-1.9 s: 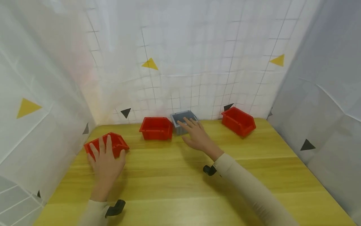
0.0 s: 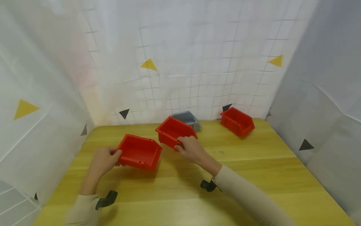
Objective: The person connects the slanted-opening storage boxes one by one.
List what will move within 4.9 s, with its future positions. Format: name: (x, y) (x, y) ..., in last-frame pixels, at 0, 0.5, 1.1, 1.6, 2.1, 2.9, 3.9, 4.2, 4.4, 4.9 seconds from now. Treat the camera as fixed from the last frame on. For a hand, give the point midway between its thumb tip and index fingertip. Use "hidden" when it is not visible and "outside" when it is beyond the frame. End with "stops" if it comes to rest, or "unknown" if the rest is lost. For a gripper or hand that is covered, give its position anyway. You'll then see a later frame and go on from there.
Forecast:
red storage bin: (139, 153) (160, 165) (161, 165) (158, 166) (159, 172) (164, 178) stops
red storage bin: (176, 133) (197, 148) (197, 152) (198, 152) (200, 150) (198, 162) (193, 165) stops
left hand: (126, 153) (149, 159) (146, 157) (145, 153) (149, 154) (158, 159) stops
right hand: (180, 149) (197, 162) (204, 136) (203, 138) (208, 136) (209, 146) (204, 148) (204, 149) (204, 149) (191, 143)

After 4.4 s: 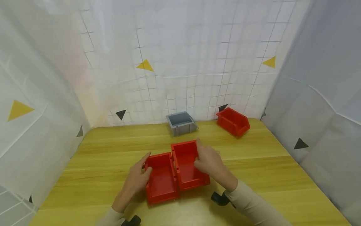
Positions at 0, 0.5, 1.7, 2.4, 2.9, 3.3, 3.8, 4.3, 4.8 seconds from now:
right hand: (201, 148) (188, 143) (165, 151) (165, 153) (160, 152) stops

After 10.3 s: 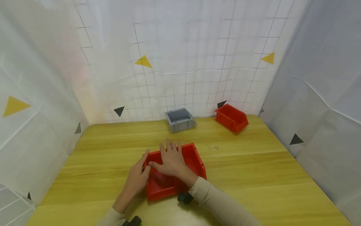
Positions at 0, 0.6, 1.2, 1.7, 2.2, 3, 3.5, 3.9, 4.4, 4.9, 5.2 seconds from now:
red storage bin: (161, 177) (155, 175) (150, 177) (148, 177) stops
red storage bin: (189, 166) (185, 169) (176, 171) stops
gray storage bin: (180, 120) (180, 120) (183, 123) (192, 130) (198, 128) (207, 141) (207, 152) (207, 156) (206, 159) stops
left hand: (152, 157) (148, 157) (144, 159) (143, 159) stops
right hand: (159, 153) (167, 133) (188, 126) (200, 121) (208, 121) (218, 132) (218, 142) (217, 140) (215, 141) stops

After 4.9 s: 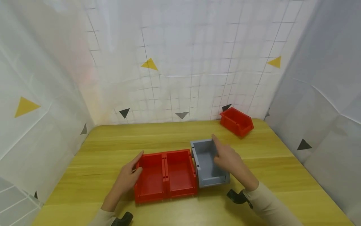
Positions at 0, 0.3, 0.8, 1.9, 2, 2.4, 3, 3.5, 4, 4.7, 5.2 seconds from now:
right hand: (219, 146) (218, 146) (218, 148) (212, 145) (204, 143) (180, 147) (178, 149) stops

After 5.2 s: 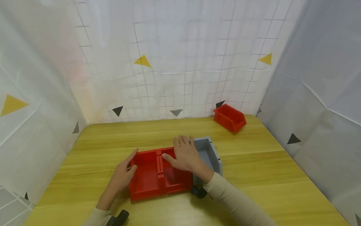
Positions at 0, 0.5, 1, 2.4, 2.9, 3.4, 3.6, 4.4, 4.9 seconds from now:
gray storage bin: (205, 160) (205, 160) (205, 161) (203, 164) (203, 165) (203, 165) (203, 165) (198, 163) (198, 163)
right hand: (173, 147) (173, 147) (173, 148) (172, 144) (172, 146) (175, 148) (176, 148) (213, 119) (228, 119)

